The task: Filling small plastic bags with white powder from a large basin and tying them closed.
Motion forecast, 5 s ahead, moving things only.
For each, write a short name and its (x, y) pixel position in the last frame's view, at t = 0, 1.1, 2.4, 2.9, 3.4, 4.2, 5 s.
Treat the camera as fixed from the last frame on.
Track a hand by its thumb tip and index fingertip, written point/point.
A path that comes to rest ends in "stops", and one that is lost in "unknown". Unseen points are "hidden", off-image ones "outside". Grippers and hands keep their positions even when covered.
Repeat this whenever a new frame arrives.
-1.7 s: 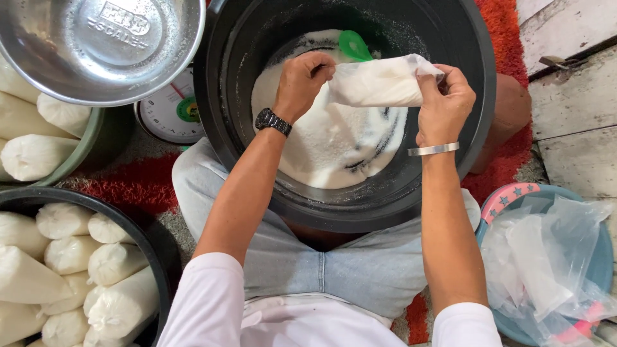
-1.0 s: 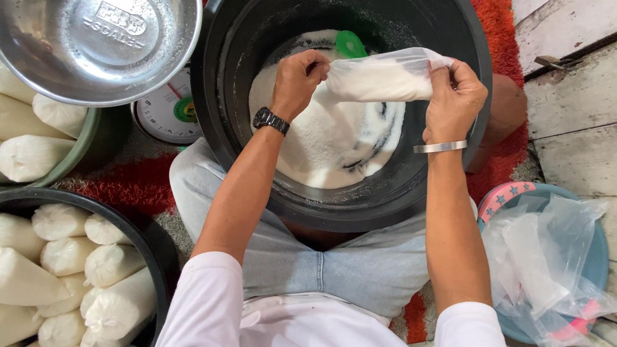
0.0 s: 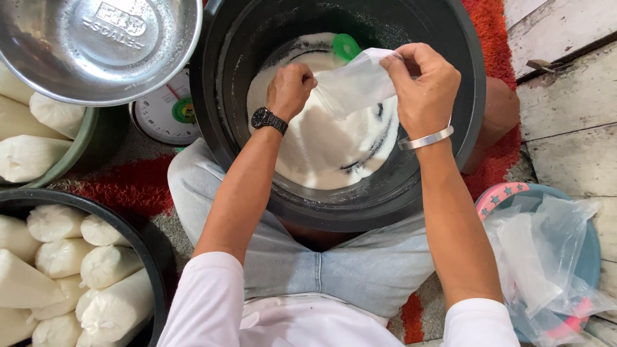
clear plastic powder bag: (355, 84) (350, 85) (550, 261) hidden hidden hidden hidden
clear plastic powder bag: (22, 281) (22, 281) (22, 281) (22, 281) outside (316, 111) (338, 106)
left hand: (310, 83)/(310, 84) (305, 82)/(303, 85) (322, 69)/(329, 65) (20, 185)/outside (16, 274)/outside (318, 140)/(299, 65) (335, 104)/(342, 94)
right hand: (387, 61)/(392, 57) (387, 66)/(381, 56) (557, 299)/(556, 288) unknown

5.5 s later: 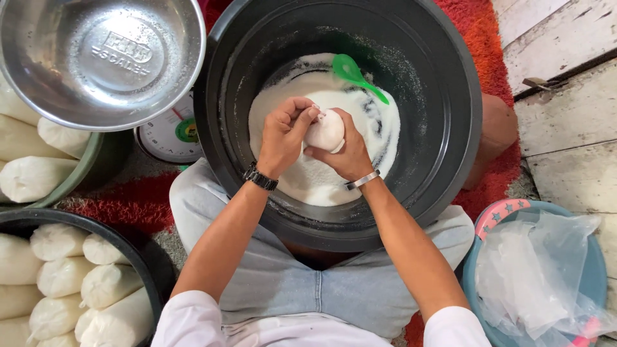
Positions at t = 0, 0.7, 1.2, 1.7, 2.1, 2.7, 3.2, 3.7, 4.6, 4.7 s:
clear plastic powder bag: (326, 131) (340, 126) (339, 125) (334, 126) (339, 126) (336, 124) (337, 126) (329, 137) (335, 140) (335, 140)
left hand: (315, 109)/(318, 109) (325, 123)/(328, 122) (322, 129)/(328, 123) (319, 129)/(321, 127) (319, 130)/(324, 124) (319, 124)/(322, 121) (321, 120)/(327, 117) (325, 121)/(333, 119) (326, 129)/(327, 130) (326, 130)/(326, 129)
right hand: (302, 155)/(327, 111) (322, 136)/(345, 109) (324, 134)/(345, 109) (320, 137)/(340, 110) (322, 135)/(342, 110) (322, 137)/(341, 111) (319, 140)/(342, 113) (334, 124)/(334, 120) (336, 127)/(337, 130) (336, 127)/(338, 131)

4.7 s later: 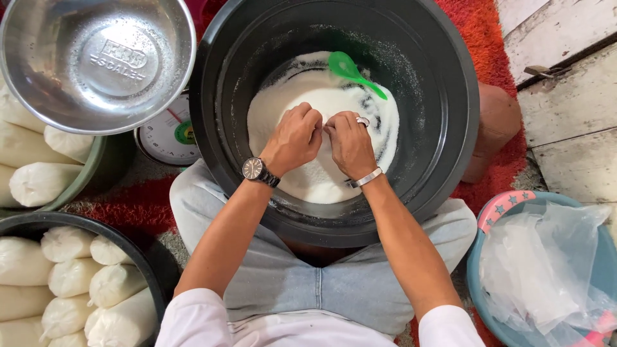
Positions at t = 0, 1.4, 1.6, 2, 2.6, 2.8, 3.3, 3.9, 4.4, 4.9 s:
clear plastic powder bag: (326, 138) (321, 137) (319, 128) (323, 135) (321, 141) (322, 138) (322, 136) (321, 135) (317, 131) (340, 148)
left hand: (317, 129)/(317, 128) (312, 122)/(318, 120) (306, 111)/(310, 109) (321, 124)/(322, 118) (322, 133)/(322, 122) (322, 127)/(322, 125) (319, 116)/(320, 120) (325, 126)/(316, 98) (304, 110)/(308, 106) (349, 127)/(338, 131)
right hand: (326, 125)/(329, 129) (331, 121)/(331, 124) (337, 118)/(336, 121) (340, 118)/(338, 118) (329, 121)/(335, 120) (336, 120)/(330, 117) (344, 115)/(340, 112) (334, 122)/(330, 119) (347, 117)/(341, 113) (357, 115)/(354, 109)

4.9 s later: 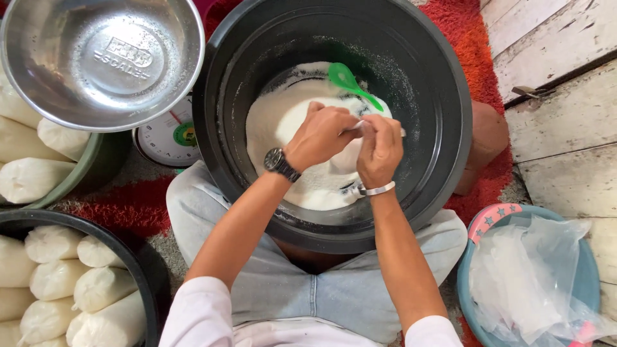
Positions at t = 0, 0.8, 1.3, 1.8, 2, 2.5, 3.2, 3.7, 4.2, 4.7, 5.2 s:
clear plastic powder bag: (347, 152) (363, 125) (370, 135) (375, 121) (382, 119) (396, 113) (395, 110) (398, 105) (403, 107) (408, 108) (414, 109)
left hand: (356, 133)/(345, 136) (357, 96)/(373, 89) (353, 115)/(360, 120) (337, 96)/(339, 87) (340, 97)/(344, 93) (338, 100)/(343, 95) (338, 99)/(343, 93) (338, 97)/(342, 90) (341, 100)/(345, 92) (348, 99)/(352, 91) (355, 104)/(360, 99)
right hand: (366, 121)/(363, 115) (388, 108)/(369, 114) (392, 108)/(386, 116) (408, 104)/(414, 113) (416, 101)/(423, 111) (425, 93)/(438, 97) (428, 96)/(435, 101) (427, 92)/(438, 98) (435, 92)/(441, 96) (443, 93)/(444, 103) (453, 94)/(456, 99)

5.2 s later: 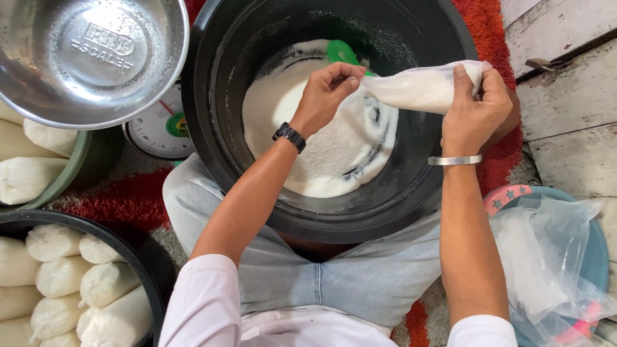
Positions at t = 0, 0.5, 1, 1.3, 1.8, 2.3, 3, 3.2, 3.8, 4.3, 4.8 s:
clear plastic powder bag: (420, 88) (429, 99) (432, 106) (425, 123) (371, 152) (351, 140) (363, 133) (368, 119) (364, 101) (396, 100) (587, 209)
left hand: (357, 85)/(362, 79) (363, 94)/(370, 87) (366, 102)/(373, 96) (365, 114)/(368, 114) (328, 143)/(327, 146) (315, 125)/(315, 130) (321, 108)/(315, 114) (329, 90)/(321, 94) (373, 127)/(371, 127) (385, 157)/(373, 146) (385, 129)/(374, 126)
right hand: (462, 70)/(466, 75) (471, 80)/(474, 80) (474, 88)/(478, 87) (463, 105)/(470, 103) (391, 129)/(403, 138) (364, 131)/(373, 133) (405, 112)/(399, 111) (418, 121)/(402, 111) (373, 126)/(372, 114) (399, 116)/(401, 121) (582, 216)/(574, 220)

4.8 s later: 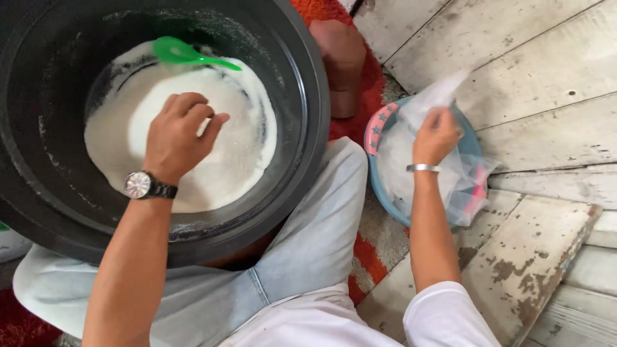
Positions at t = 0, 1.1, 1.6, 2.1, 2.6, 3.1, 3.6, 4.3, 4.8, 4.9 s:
clear plastic powder bag: outside outside outside outside (186, 164) (188, 161) (181, 171) (191, 174) stops
left hand: (223, 115)/(210, 117) outside outside outside (176, 193)/(147, 129) (147, 173)/(152, 145) (146, 157)/(153, 157) (169, 168)/(168, 164) (172, 164)/(169, 166) (175, 166)/(171, 167)

